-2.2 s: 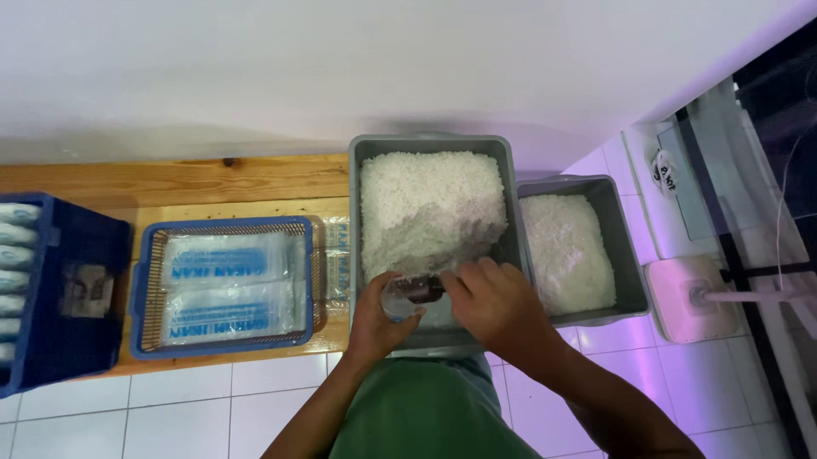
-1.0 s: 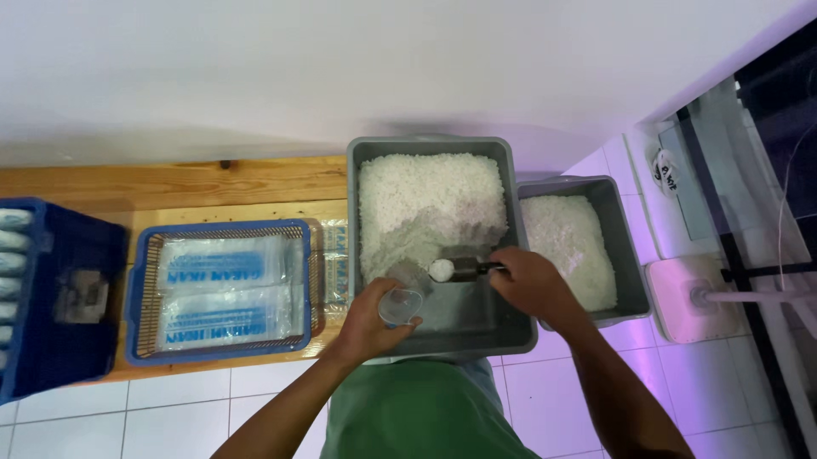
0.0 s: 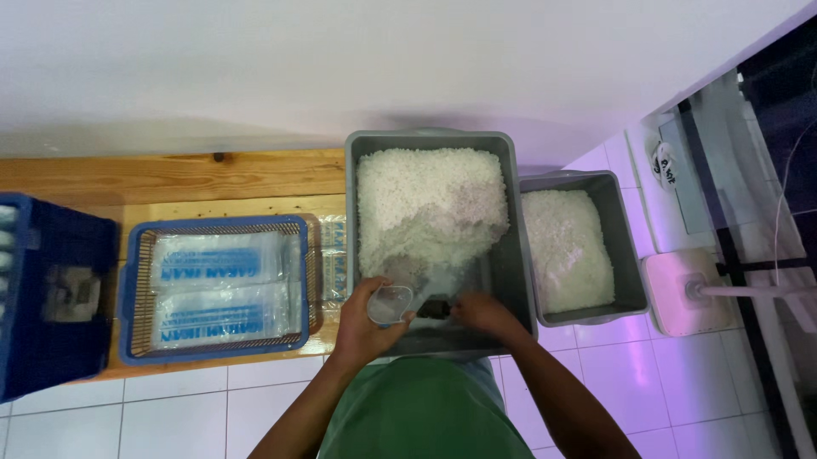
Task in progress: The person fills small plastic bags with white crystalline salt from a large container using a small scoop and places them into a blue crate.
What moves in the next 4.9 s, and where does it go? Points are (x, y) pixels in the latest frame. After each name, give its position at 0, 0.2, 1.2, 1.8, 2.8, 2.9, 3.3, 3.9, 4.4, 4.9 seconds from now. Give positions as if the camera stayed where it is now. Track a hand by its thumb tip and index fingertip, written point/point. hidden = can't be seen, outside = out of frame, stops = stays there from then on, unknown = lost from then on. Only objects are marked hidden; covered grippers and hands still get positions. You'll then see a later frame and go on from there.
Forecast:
small dark scoop: (437, 309) (412, 281) (423, 297) (448, 299) (462, 279) (454, 286) (430, 299) (426, 266) (455, 265) (428, 300)
small clear plastic bag: (391, 301) (389, 304) (401, 303) (393, 304) (405, 306) stops
right hand: (454, 309)/(463, 317) (427, 290)/(433, 297) (445, 296)/(461, 300) (467, 300)/(476, 307) (492, 278)/(502, 271) (480, 285)/(496, 284) (462, 300)/(475, 302) (440, 276)/(447, 283) (479, 272)/(480, 263) (450, 304)/(467, 304)

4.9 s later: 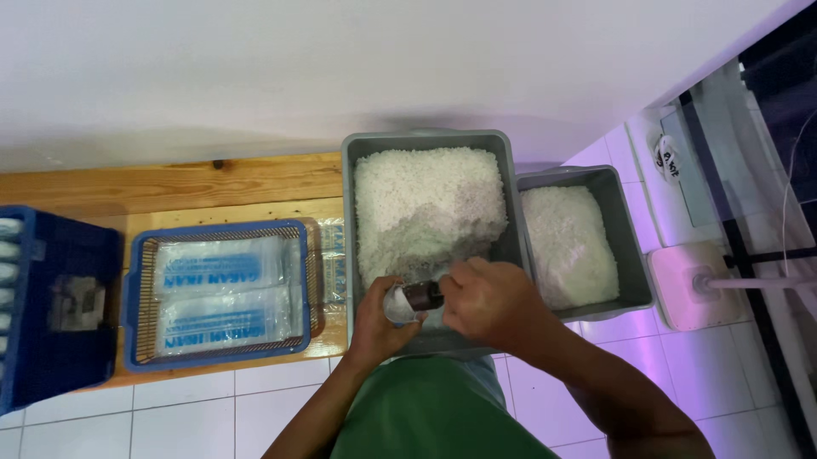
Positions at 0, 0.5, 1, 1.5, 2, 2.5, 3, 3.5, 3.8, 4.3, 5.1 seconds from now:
small dark scoop: (423, 296) (449, 261) (403, 270) (454, 262) (415, 295) (457, 283) (442, 264) (456, 278) (419, 298) (443, 283) (420, 268)
left hand: (422, 314)/(400, 277) (417, 315)/(390, 284) (411, 312)/(385, 283) (418, 316)/(393, 283) (420, 315)/(397, 277) (414, 314)/(391, 286) (415, 313)/(391, 285) (424, 316)/(400, 282) (424, 313)/(400, 277) (410, 315)/(383, 282) (404, 315)/(380, 283)
right hand: (445, 300)/(462, 299) (476, 273)/(483, 263) (419, 277)/(424, 279) (481, 264)/(482, 255) (443, 297)/(449, 292) (471, 290)/(482, 295) (456, 276)/(460, 277) (486, 279)/(491, 273) (439, 301)/(454, 298) (464, 294)/(475, 299) (436, 274)/(444, 284)

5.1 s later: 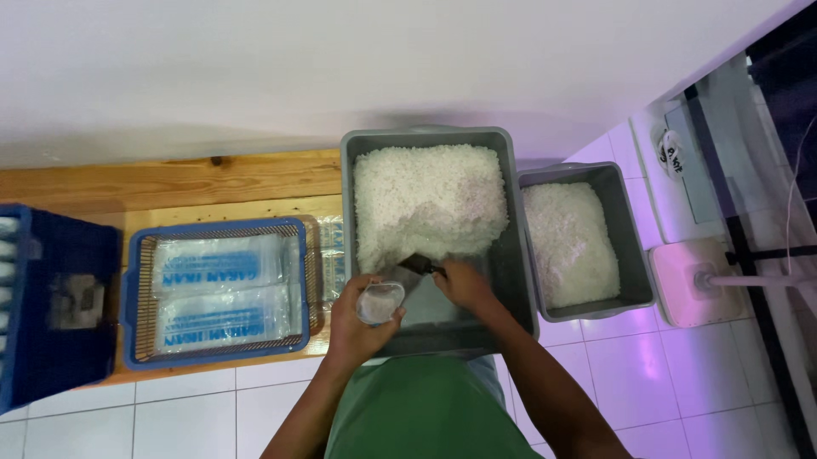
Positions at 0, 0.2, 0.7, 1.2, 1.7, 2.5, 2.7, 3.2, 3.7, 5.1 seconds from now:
small dark scoop: (419, 264) (436, 261) (448, 287) (431, 292) (446, 289) (463, 268) (443, 286) (435, 283) (444, 271) (426, 305)
small clear plastic bag: (382, 300) (386, 299) (403, 301) (398, 300) (387, 302) (397, 304) (400, 303) (397, 302) (396, 310) (402, 307)
left hand: (402, 312)/(378, 280) (407, 314)/(386, 282) (423, 316)/(404, 279) (419, 314)/(398, 278) (408, 316)/(383, 284) (417, 319)/(394, 285) (420, 314)/(398, 280) (415, 316)/(392, 283) (409, 325)/(389, 288) (418, 323)/(400, 285)
right hand: (435, 270)/(443, 281) (459, 274)/(460, 269) (477, 289)/(491, 283) (459, 297)/(473, 290) (459, 294)/(468, 292) (493, 277)/(494, 260) (471, 287)/(482, 277) (467, 286)/(477, 276) (454, 284)/(466, 285) (454, 307)/(466, 301)

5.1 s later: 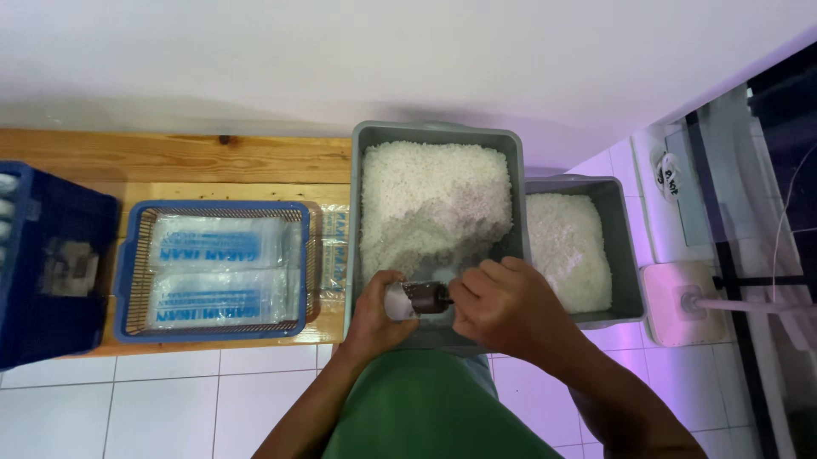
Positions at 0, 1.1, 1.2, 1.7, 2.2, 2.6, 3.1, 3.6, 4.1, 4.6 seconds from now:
small dark scoop: (428, 297) (432, 255) (444, 253) (431, 292) (438, 282) (451, 291) (433, 273) (434, 258) (441, 291) (420, 299)
left hand: (414, 317)/(400, 277) (405, 318)/(387, 281) (406, 317)/(388, 279) (414, 316)/(398, 277) (409, 316)/(393, 276) (417, 320)/(391, 273) (396, 320)/(383, 285) (403, 323)/(392, 288) stops
right hand: (455, 300)/(467, 296) (455, 267)/(457, 265) (469, 269)/(471, 261) (455, 295)/(475, 298) (469, 290)/(478, 284) (462, 302)/(474, 308) (443, 291)/(452, 295) (450, 274)/(453, 271) (466, 291)/(479, 291) (447, 303)/(458, 303)

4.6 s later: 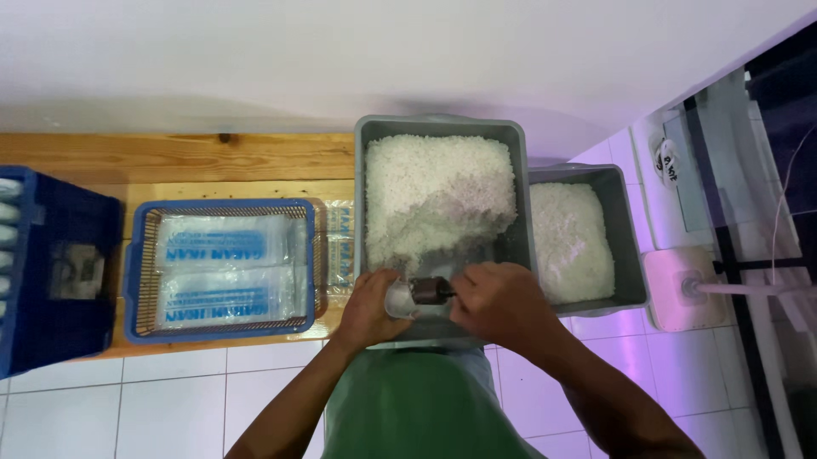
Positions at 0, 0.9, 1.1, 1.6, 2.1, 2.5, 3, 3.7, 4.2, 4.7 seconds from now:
small dark scoop: (430, 291) (425, 250) (446, 252) (423, 295) (453, 267) (446, 247) (461, 256) (421, 296) (457, 278) (430, 250)
right hand: (457, 293)/(468, 294) (440, 261)/(445, 259) (468, 266)/(468, 259) (446, 298)/(459, 298) (478, 284)/(484, 283) (455, 262)/(463, 265) (480, 268)/(487, 260) (444, 299)/(455, 299) (471, 286)/(481, 288) (446, 263)/(449, 260)

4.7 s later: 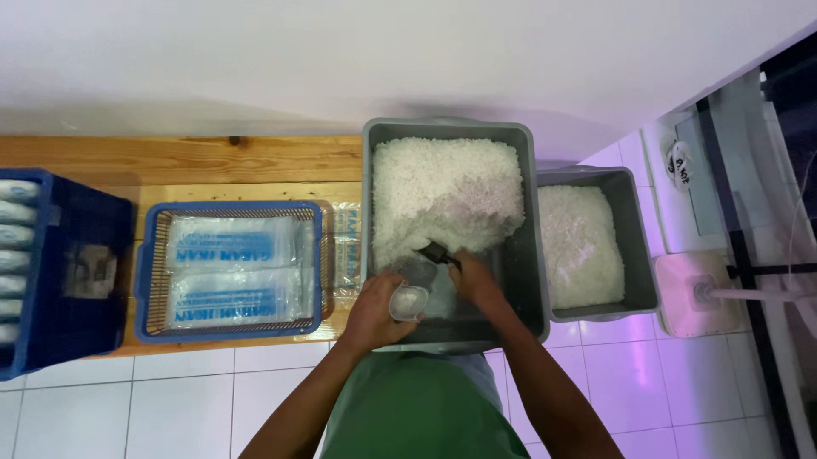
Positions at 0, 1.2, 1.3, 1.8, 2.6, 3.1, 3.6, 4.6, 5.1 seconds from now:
small dark scoop: (435, 252) (456, 271) (463, 279) (439, 260) (424, 299) (465, 277) (429, 256) (430, 299) (472, 277)
right hand: (451, 266)/(454, 263) (479, 287)/(489, 286) (481, 291)/(491, 294) (452, 270)/(456, 269) (442, 304)/(459, 302) (484, 289)/(495, 291) (445, 267)/(448, 264) (449, 305)/(463, 301) (482, 284)/(494, 296)

